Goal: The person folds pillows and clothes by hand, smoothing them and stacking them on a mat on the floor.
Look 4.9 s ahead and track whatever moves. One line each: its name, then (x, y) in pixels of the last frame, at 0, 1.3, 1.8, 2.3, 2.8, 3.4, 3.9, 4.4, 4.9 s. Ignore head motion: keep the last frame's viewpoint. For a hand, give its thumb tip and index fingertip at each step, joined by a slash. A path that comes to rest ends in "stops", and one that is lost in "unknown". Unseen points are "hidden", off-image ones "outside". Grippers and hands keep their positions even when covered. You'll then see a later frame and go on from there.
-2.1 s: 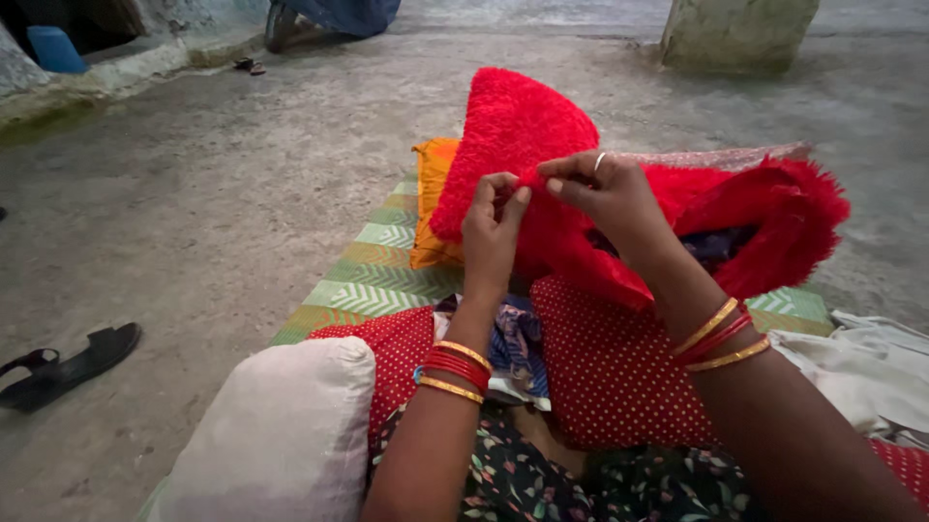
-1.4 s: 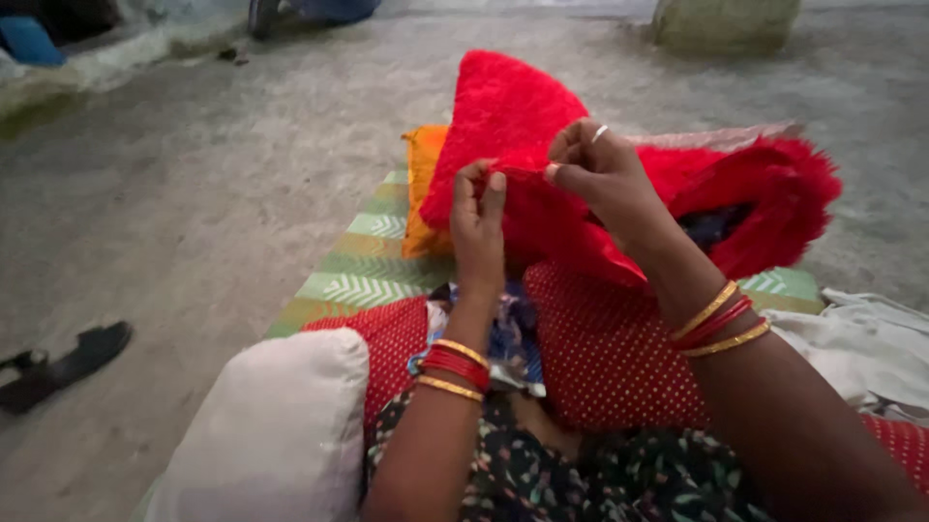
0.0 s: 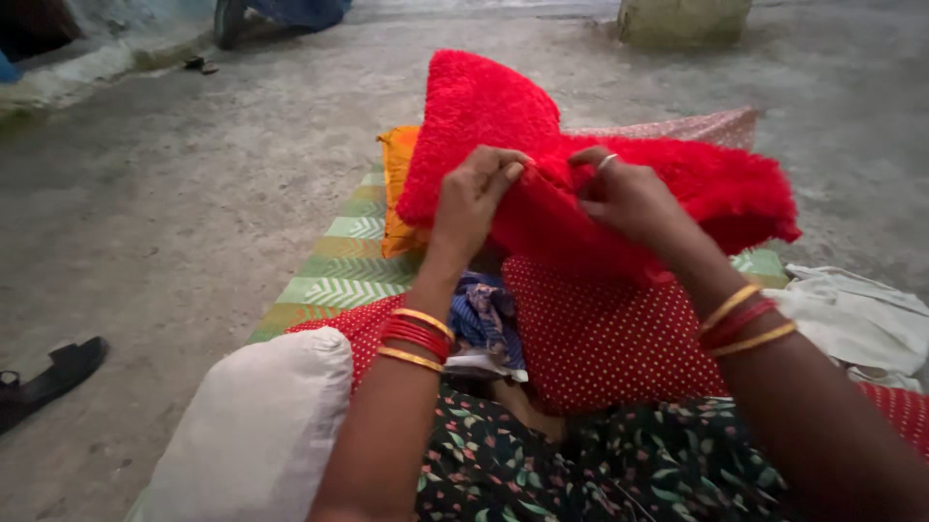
fluffy red pillow: (639, 203) (648, 202) (655, 201) (662, 205) (659, 204) (637, 198) (622, 213) (611, 257) (603, 306)
left hand: (519, 165)/(526, 159) (536, 185)/(528, 178) (544, 183)/(541, 177) (557, 174)/(554, 164) (568, 193)/(556, 181) (510, 191)/(499, 187) (648, 170)/(636, 165) (632, 305)/(619, 307) (584, 201)/(572, 169)
right hand: (581, 204)/(578, 165) (548, 189)/(550, 172) (564, 179)/(560, 169) (579, 176)/(577, 167) (592, 181)/(598, 183) (682, 186)/(690, 193) (680, 156)/(697, 157) (700, 156)/(704, 163) (636, 218)/(649, 204)

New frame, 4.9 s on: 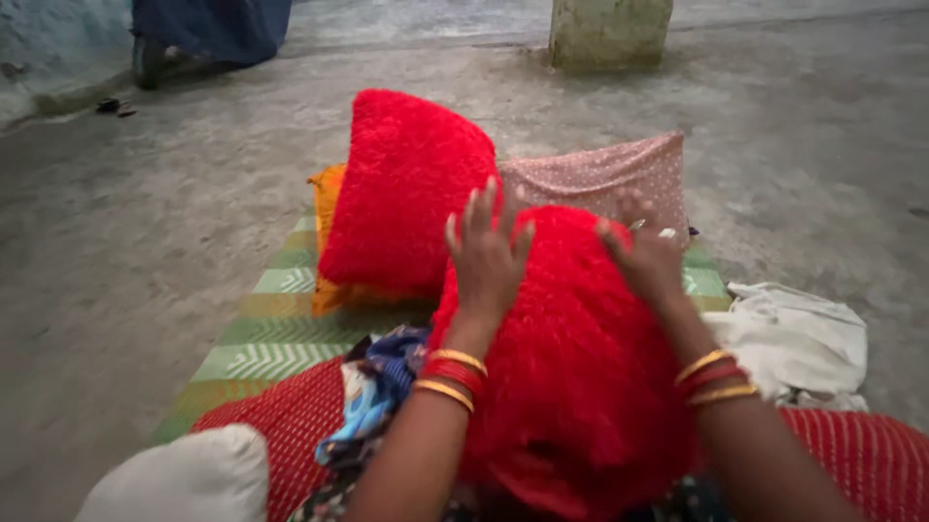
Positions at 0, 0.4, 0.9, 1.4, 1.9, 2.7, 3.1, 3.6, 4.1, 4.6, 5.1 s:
fluffy red pillow: (566, 355) (553, 331) (554, 314) (544, 313) (542, 315) (550, 315) (550, 310) (551, 312) stops
left hand: (534, 242)/(518, 206) (531, 275)/(519, 241) (621, 380)/(625, 323) (586, 253)/(577, 241) (605, 289)/(599, 278) (627, 273)/(623, 268) (646, 273)/(640, 264) (630, 282)/(619, 274) (632, 276)/(623, 265) (640, 293)/(630, 283) (659, 266)/(632, 261)
right hand: (595, 251)/(607, 233) (559, 273)/(568, 232) (647, 307)/(658, 294) (636, 343)/(625, 265) (657, 284)/(646, 274) (673, 277)/(660, 266) (695, 256)/(684, 250) (664, 285)/(654, 275) (676, 288)/(671, 262) (689, 271)/(677, 262) (693, 234)/(679, 225)

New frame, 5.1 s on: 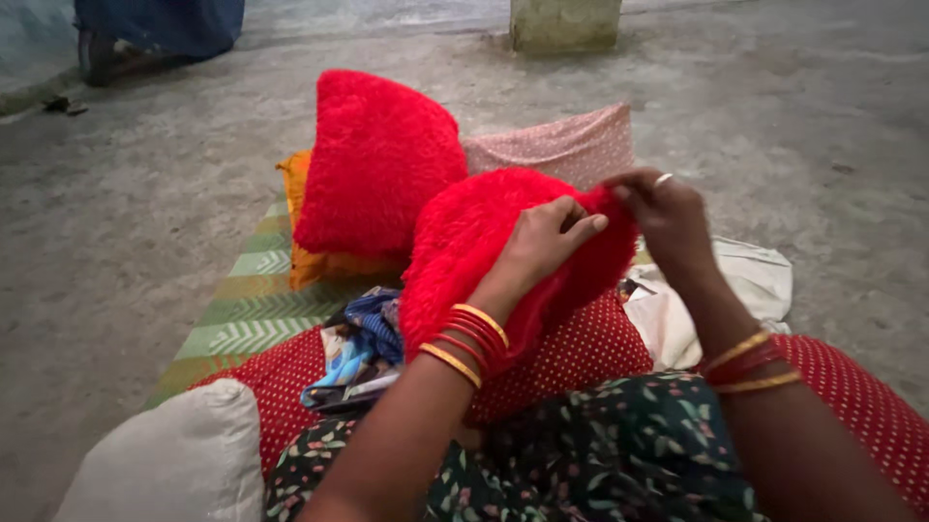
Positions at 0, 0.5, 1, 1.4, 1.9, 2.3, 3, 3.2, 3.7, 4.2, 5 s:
fluffy red pillow: (515, 264) (515, 265) (515, 254) (519, 268) (532, 300) (523, 305) (522, 233) (448, 176) (373, 211) (351, 201) (312, 247)
left hand: (599, 221)/(578, 220) (597, 206)/(582, 220) (594, 231)/(580, 243) (541, 214)/(528, 206) (464, 242)/(443, 232) (440, 239)/(451, 247) (437, 208)/(414, 185) (367, 144)/(357, 121) (358, 232)/(334, 199) (380, 210)/(369, 182) (322, 246)/(302, 229)
right hand: (622, 189)/(610, 182) (618, 185)/(608, 180) (622, 200)/(616, 195) (633, 224)/(617, 216) (576, 210)/(594, 199) (582, 236)/(574, 237) (583, 199)/(579, 191) (507, 148)/(505, 139) (416, 234)/(403, 203) (396, 224)/(391, 199) (324, 245)/(318, 226)

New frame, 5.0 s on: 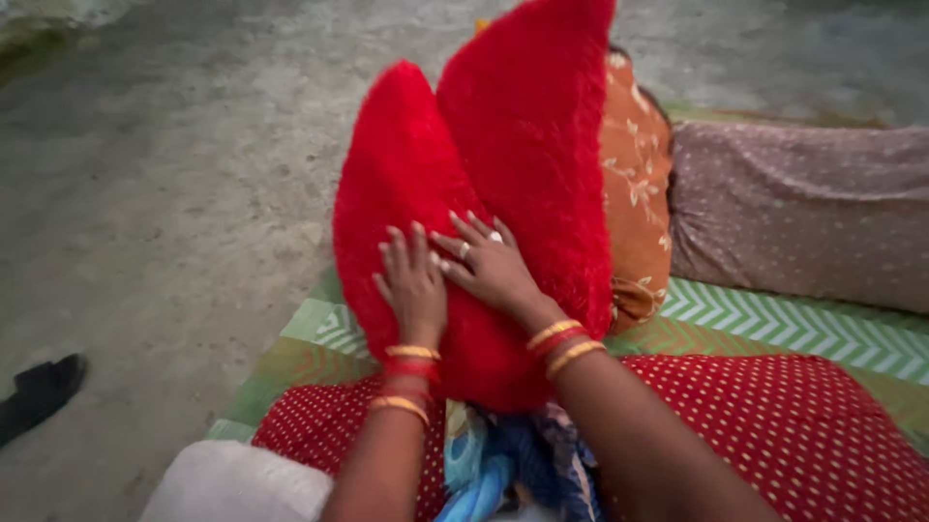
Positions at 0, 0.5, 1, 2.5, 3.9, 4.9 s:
fluffy red pillow: (421, 246) (407, 235) (400, 246) stops
blue patterned cloth: (540, 457) (540, 457) (540, 457) outside outside outside
cream pillowcase: outside outside outside outside outside (886, 400)
left hand: (435, 258)/(413, 228) (559, 345)/(551, 299) (692, 470)/(685, 417) outside (791, 412)/(778, 374) (717, 401)/(729, 362)
right hand: (440, 267)/(436, 232) (574, 337)/(566, 300) (749, 439)/(772, 384) outside (888, 452)/(906, 439) (788, 452)/(782, 411)

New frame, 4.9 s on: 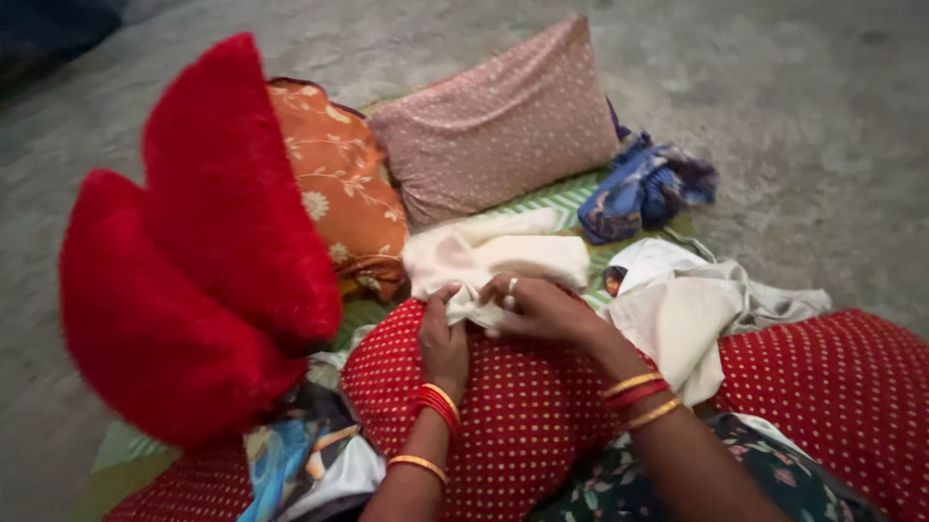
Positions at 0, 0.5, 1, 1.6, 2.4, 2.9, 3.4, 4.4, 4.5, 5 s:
cream pillowcase: (493, 264) (450, 223) (423, 211) (430, 252) (455, 241) (477, 257) (493, 241) (570, 287) (571, 299) (433, 207)
red polka-dot pillow: (493, 399) (493, 399) (493, 399) (498, 387) (654, 399) (615, 402) (645, 405) (807, 461) (796, 459) (757, 290)
left hand: (454, 317)/(451, 285) (321, 183)/(333, 173) (385, 315)/(378, 307) (387, 327)/(385, 320) (459, 242)/(478, 239) (484, 265)/(471, 242) (496, 240)/(466, 224) (586, 335)/(612, 270) (572, 338)/(602, 274) (445, 162)/(442, 131)
right hand: (495, 327)/(485, 302) (576, 151)/(565, 141) (551, 260)/(551, 221) (535, 275)/(546, 285) (692, 261)/(702, 283) (541, 256)/(539, 262) (581, 260)/(593, 278) (760, 177)/(718, 198) (747, 225)/(710, 225) (674, 139)/(686, 94)

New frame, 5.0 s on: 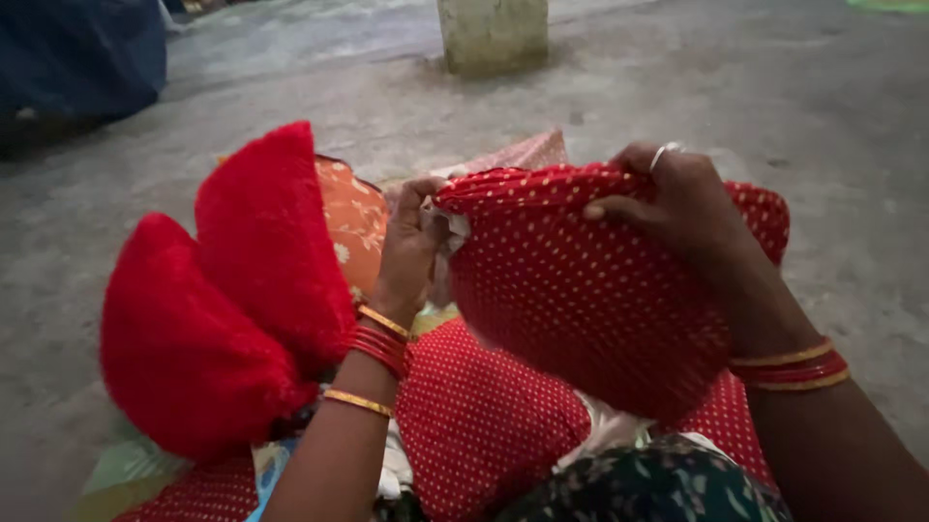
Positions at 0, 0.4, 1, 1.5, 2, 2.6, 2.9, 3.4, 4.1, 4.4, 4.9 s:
cream pillowcase: (443, 239) (389, 308) (390, 334) (379, 310) (391, 316) (440, 190) (465, 290) (450, 222) (489, 313) (471, 267) (468, 308)
red polka-dot pillow: (610, 283) (534, 301) (502, 371) (544, 323) (527, 394) (485, 387) stops
left hand: (450, 215)/(450, 194) (368, 257)/(370, 246) (358, 268)/(360, 267) (302, 259)/(297, 258) (408, 294)/(406, 287) (423, 175)/(416, 159) (432, 282)/(431, 273) (346, 197)/(340, 185) (429, 365)/(427, 349) (383, 271)/(388, 264) (418, 352)/(411, 349)
right hand: (598, 214)/(608, 188) (612, 182)/(605, 188) (464, 349)/(481, 307) (562, 266)/(562, 262) (596, 317)/(591, 324) (488, 306)/(501, 263) (501, 290)/(499, 278) (521, 162)/(524, 149) (541, 318)/(540, 314) (542, 235)/(543, 210) (541, 315)/(547, 319)

